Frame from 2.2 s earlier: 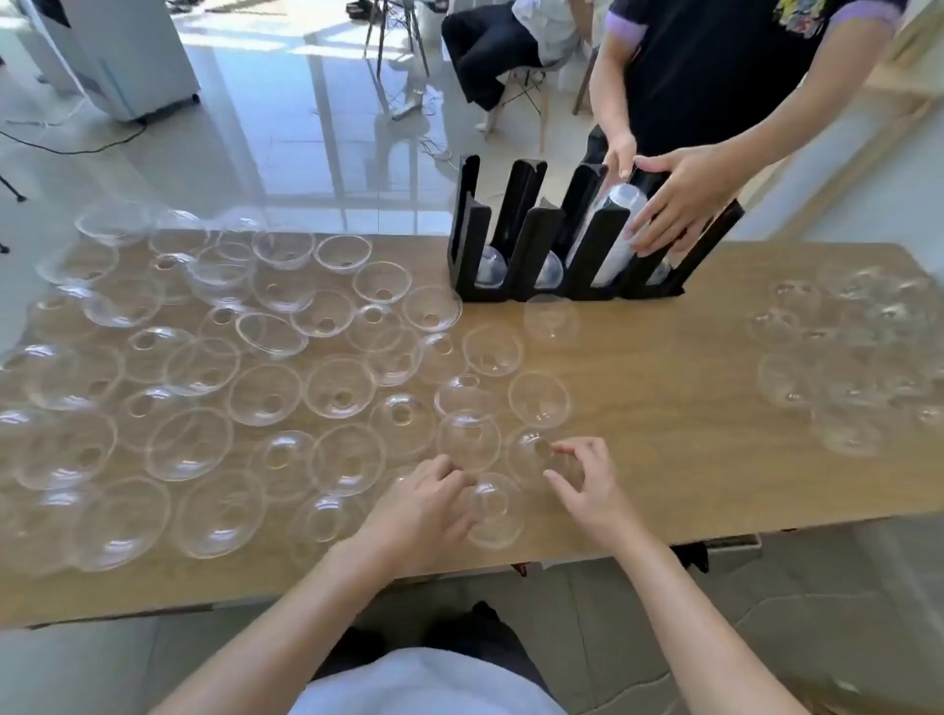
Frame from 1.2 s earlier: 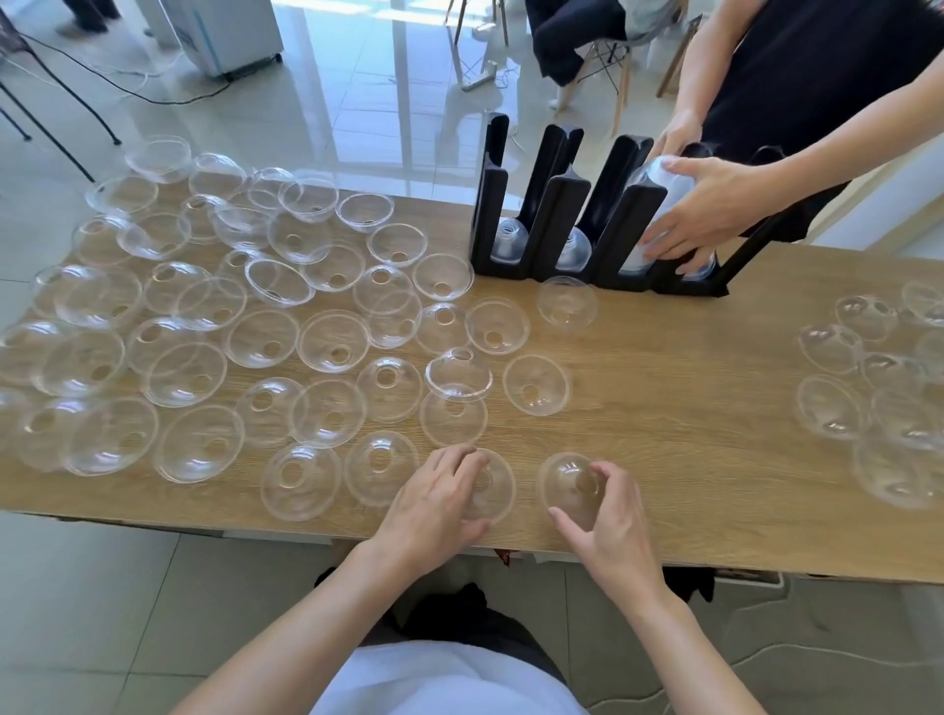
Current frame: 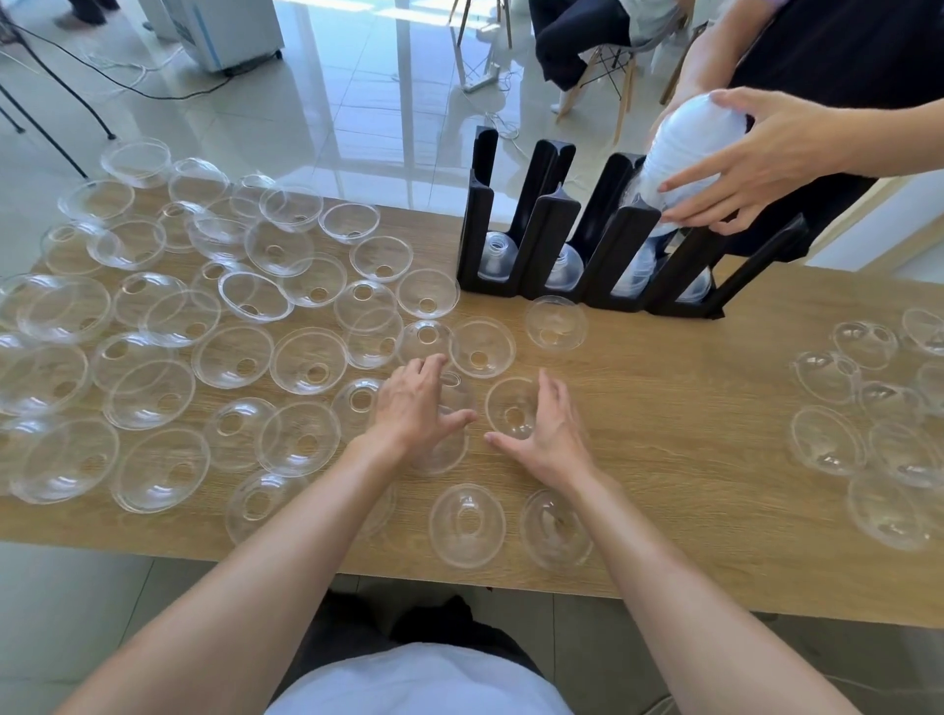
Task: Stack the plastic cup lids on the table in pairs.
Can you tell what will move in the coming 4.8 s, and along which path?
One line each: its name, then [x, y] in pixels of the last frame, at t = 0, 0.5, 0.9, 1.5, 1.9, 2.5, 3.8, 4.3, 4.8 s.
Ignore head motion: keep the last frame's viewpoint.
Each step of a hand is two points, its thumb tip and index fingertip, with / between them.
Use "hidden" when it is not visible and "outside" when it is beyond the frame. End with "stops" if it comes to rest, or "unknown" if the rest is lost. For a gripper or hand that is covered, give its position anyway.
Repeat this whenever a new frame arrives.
clear dome lid: [443, 392] [484, 478] [469, 529] [468, 532] [471, 524] [469, 523] [469, 523] hidden hidden
clear dome lid: [516, 407] [561, 423] [581, 443] [584, 520] [555, 531] [552, 527] [552, 527] [552, 527] hidden
clear dome lid: [438, 445] [438, 445] [438, 445] [438, 445] [438, 445] [438, 441] [478, 483] [472, 529] [472, 515]
clear dome lid: [481, 349] [481, 349] [481, 349] [481, 349] [481, 349] [481, 349] [579, 398] [588, 495] [551, 527]
left hand: [475, 410]/[443, 359] [505, 512]/[485, 435] [490, 569]/[480, 494] [488, 576]/[479, 500] [493, 570]/[484, 488] [436, 473]/[456, 407] [485, 529]/[502, 436] [478, 575]/[484, 483] [479, 560]/[472, 468]
right hand: [482, 437]/[544, 367] [530, 449]/[578, 385] [556, 453]/[597, 408] [562, 544]/[614, 520] [530, 568]/[582, 502] [487, 401]/[507, 355] [547, 408]/[595, 375] [560, 501]/[597, 457] [524, 560]/[570, 490]

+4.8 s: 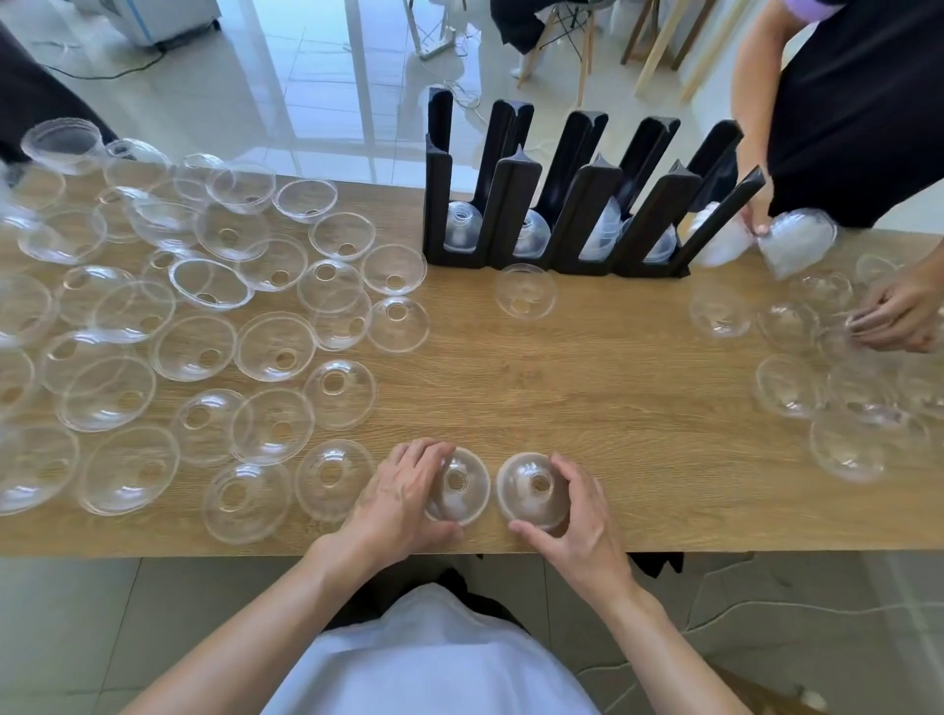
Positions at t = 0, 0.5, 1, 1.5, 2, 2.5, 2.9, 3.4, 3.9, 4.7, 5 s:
clear dome lid: [454, 486] [460, 432] [458, 433] [458, 433] [458, 433] [458, 433] hidden hidden hidden hidden hidden
clear dome lid: [533, 491] [533, 432] [533, 434] [533, 434] [533, 434] [533, 434] [533, 434] hidden hidden hidden hidden
clear dome lid: [397, 323] [397, 323] [397, 323] [403, 322] [425, 336] [456, 356] [459, 435] [455, 441] stops
clear dome lid: [525, 292] [525, 292] [523, 288] [514, 311] [526, 322] [564, 318] [569, 383] [529, 434] [511, 430] stops
clear dome lid: [339, 394] [339, 394] [339, 394] [339, 394] [339, 394] [339, 394] [339, 394] [339, 394] [339, 394] [351, 403] [376, 395]
left hand: [465, 529]/[451, 441] [465, 468]/[452, 386] [441, 369]/[422, 354] [407, 341]/[399, 302] [435, 354]/[421, 322] [468, 388]/[454, 315] [472, 465]/[468, 395] [466, 483]/[449, 388] [355, 508]/[326, 435] [356, 523]/[332, 456] [363, 514]/[338, 450]
right hand: [507, 524]/[549, 454] [516, 444]/[560, 395] [502, 315]/[524, 289] [503, 340]/[516, 341] [504, 351]/[539, 292] [534, 338]/[574, 291] [546, 410]/[581, 348] [512, 457]/[539, 388] [478, 437]/[487, 394] [353, 431]/[329, 378] [367, 424]/[363, 364]

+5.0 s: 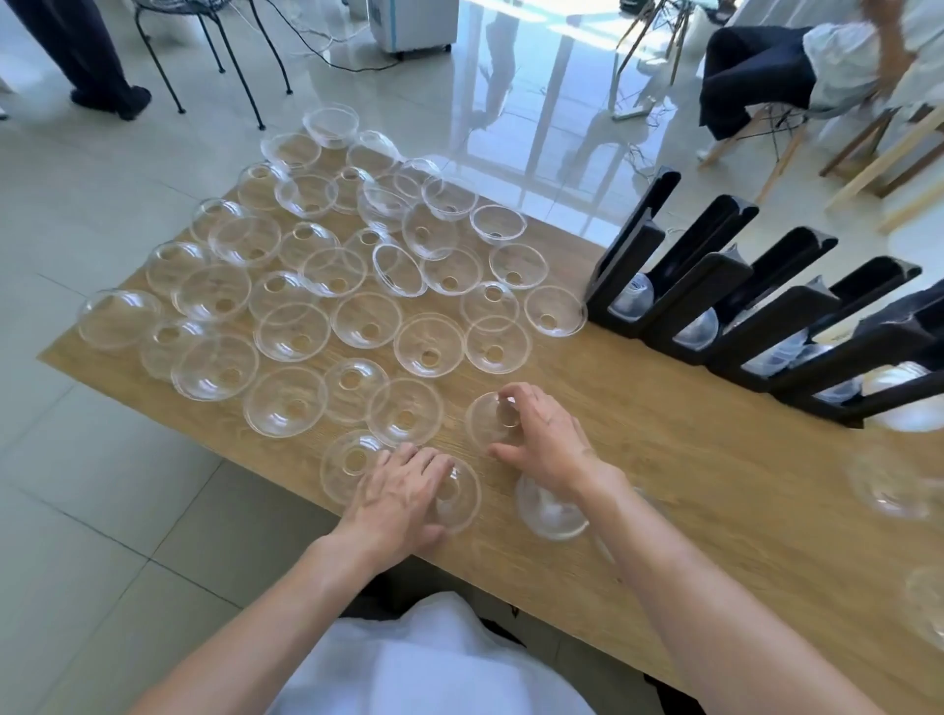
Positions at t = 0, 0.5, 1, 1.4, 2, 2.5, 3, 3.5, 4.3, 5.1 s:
clear dome lid: [444, 494] [500, 474] [569, 482] [558, 490] [542, 456] [540, 452] [540, 452] [540, 452] [540, 452] hidden
clear dome lid: [499, 422] [637, 427] [629, 524] [630, 525] [615, 480] [614, 480] [614, 480] [614, 480] hidden hidden
clear dome lid: [357, 467] [357, 467] [357, 467] [357, 467] [357, 467] [357, 467] [363, 468] [356, 465] [402, 457] [550, 442]
clear dome lid: [404, 413] [404, 413] [404, 413] [404, 413] [404, 413] [404, 413] [398, 408] [428, 437] [538, 406] [624, 483]
left hand: [455, 530]/[454, 460] [509, 516]/[504, 440] [577, 511]/[580, 432] [558, 521]/[573, 454] [541, 487]/[544, 409] [389, 484]/[378, 441] [378, 497]/[353, 428] [369, 496]/[347, 428] [412, 492]/[393, 419] [567, 474]/[565, 399]
right hand: [487, 447]/[503, 391] [622, 453]/[664, 396] [609, 538]/[652, 490] [606, 557]/[654, 488] [588, 505]/[649, 443] [470, 485]/[476, 454] [412, 439]/[409, 436] [461, 421]/[480, 404] [521, 446]/[549, 373] [594, 505]/[630, 441]

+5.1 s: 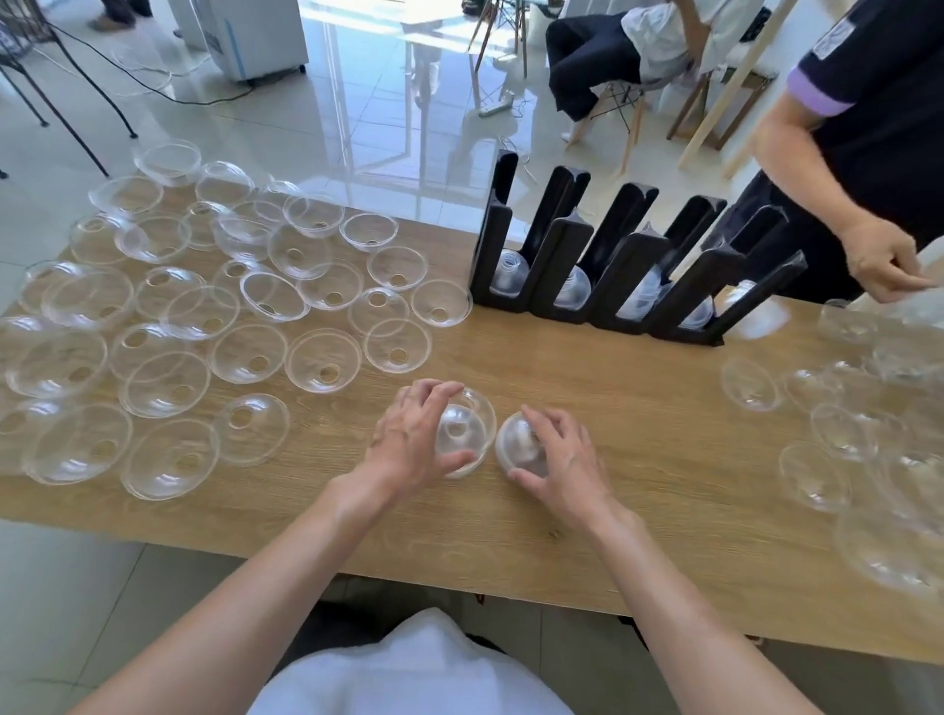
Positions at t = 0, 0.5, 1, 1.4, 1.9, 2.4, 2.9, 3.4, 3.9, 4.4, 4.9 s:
clear dome lid: [459, 426] [454, 441] [453, 444] [453, 444] [453, 444] [453, 444] [453, 444] hidden hidden hidden hidden
clear dome lid: [323, 361] [323, 361] [323, 361] [325, 361] [358, 374] [436, 398] [454, 420] [454, 439] [456, 438] [438, 421] [420, 413]
clear dome lid: [397, 345] [397, 345] [397, 345] [393, 348] [444, 335] [543, 421] [538, 448] [538, 447] [536, 446] [520, 431] [499, 416]
left hand: [475, 451]/[458, 381] [464, 479]/[444, 394] [331, 412]/[319, 391] [320, 410]/[324, 399] [345, 367]/[350, 372] [406, 392]/[417, 398] [427, 404]/[437, 412] [416, 412]/[418, 416] [474, 462]/[460, 383] [450, 444]/[439, 373] [417, 451]/[391, 372]
right hand: [509, 472]/[528, 405] [511, 440]/[525, 395] [411, 371]/[408, 357] [395, 372]/[396, 369] [471, 337]/[460, 342] [582, 430]/[570, 423] [582, 437]/[578, 435] [579, 415]/[574, 417] [520, 476]/[542, 408] [508, 457]/[532, 395] [481, 425]/[504, 368]

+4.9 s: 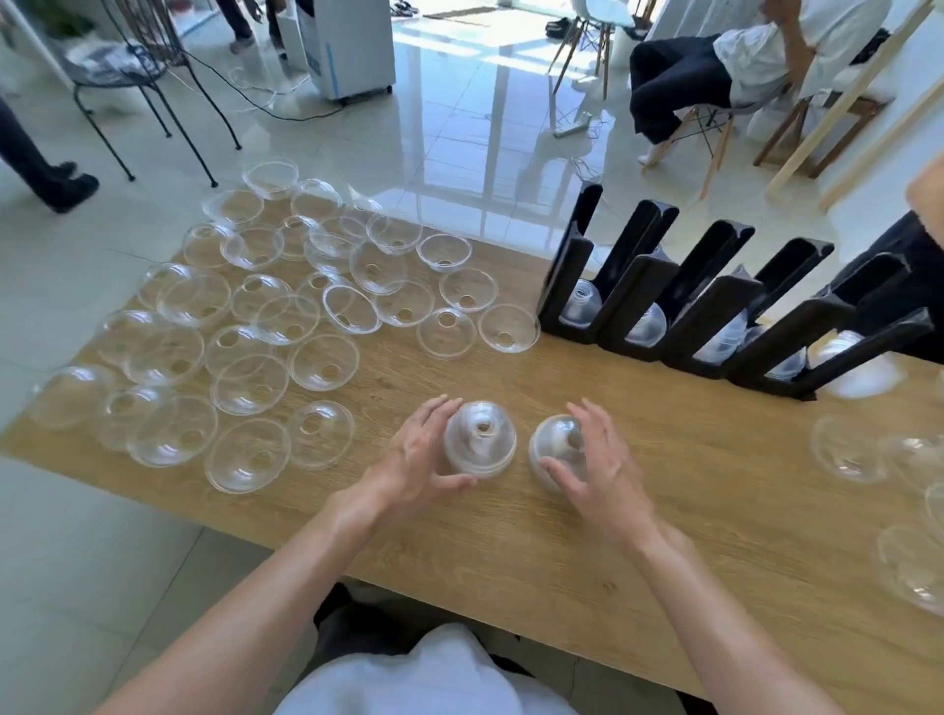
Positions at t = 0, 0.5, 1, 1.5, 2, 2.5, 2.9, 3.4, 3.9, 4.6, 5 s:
clear dome lid: [248, 454] [248, 454] [247, 455] [270, 456] [293, 458] [427, 398] [477, 411] [477, 448] stops
clear dome lid: [319, 433] [319, 433] [329, 433] [364, 440] [417, 400] [561, 428] [558, 450] [560, 450] [536, 441] stops
clear dome lid: [323, 361] [323, 361] [323, 361] [323, 361] [323, 361] [323, 361] [323, 361] [323, 361] [323, 361] [323, 361] [380, 381]
clear dome lid: [509, 327] [509, 327] [509, 327] [509, 327] [509, 327] [509, 327] [509, 327] [509, 327] [509, 327] [508, 326] [500, 350]
left hand: [475, 479]/[456, 395] [283, 500]/[272, 475] [257, 491]/[242, 439] [229, 473]/[305, 422] [301, 476]/[312, 418] [445, 424]/[434, 356] [501, 433]/[463, 367] [501, 486]/[478, 405] [435, 419]/[430, 397] [353, 407]/[341, 392] [377, 396]/[393, 386]
right hand: [542, 461]/[571, 404] [368, 458]/[369, 422] [310, 474]/[304, 422] [347, 483]/[348, 420] [403, 440]/[422, 374] [549, 458]/[573, 396] [540, 470]/[556, 412] [543, 482]/[579, 408] [499, 427]/[510, 393] [491, 363]/[496, 372] [502, 365]/[503, 360]

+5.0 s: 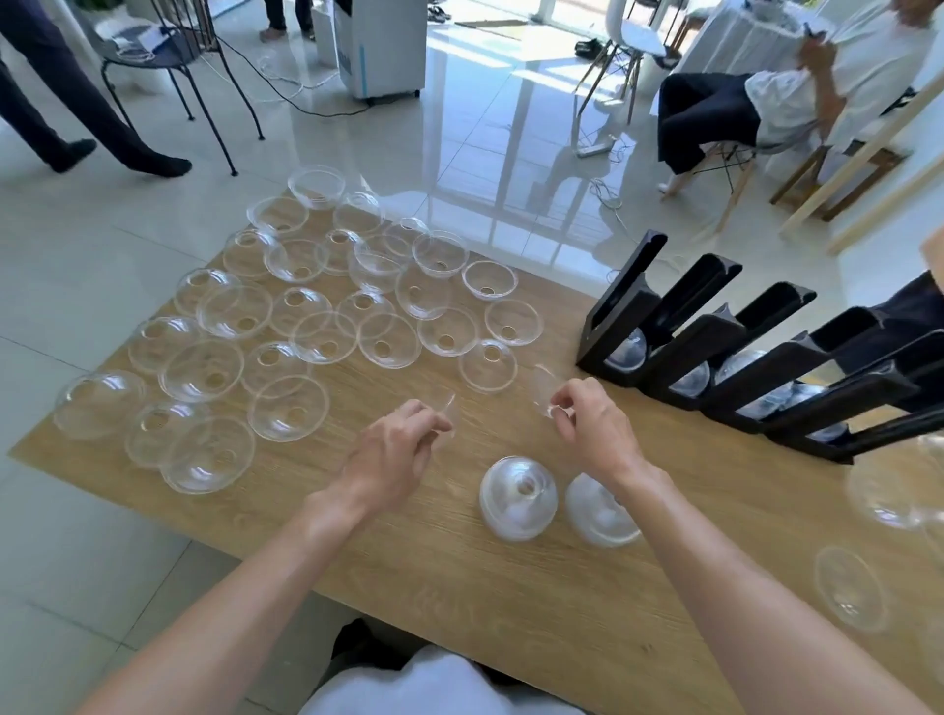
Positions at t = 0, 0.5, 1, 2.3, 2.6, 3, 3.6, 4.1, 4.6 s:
clear dome lid: [431, 419] [425, 450] [424, 450] [522, 498] stops
clear dome lid: [549, 392] [552, 423] [547, 415] [606, 503] [600, 508] stops
clear dome lid: [388, 339] [388, 339] [388, 339] [388, 339] [388, 339] [388, 339] [390, 344] [418, 361] [430, 432]
clear dome lid: [488, 364] [488, 364] [488, 364] [488, 364] [488, 364] [488, 364] [493, 383] [497, 393] [531, 403]
left hand: [427, 434]/[445, 426] [407, 440]/[407, 425] [434, 482]/[439, 415] [543, 526]/[541, 452] [558, 503]/[532, 434] [451, 414]/[431, 388] [372, 371]/[387, 372] [411, 351]/[410, 345] [429, 415]/[412, 395]
right hand: [554, 410]/[554, 404] [566, 415]/[586, 401] [535, 441]/[544, 388] [596, 524]/[627, 447] [593, 472]/[606, 429] [508, 393]/[510, 357] [500, 397]/[493, 366] [492, 422]/[485, 370] [521, 428]/[524, 377]

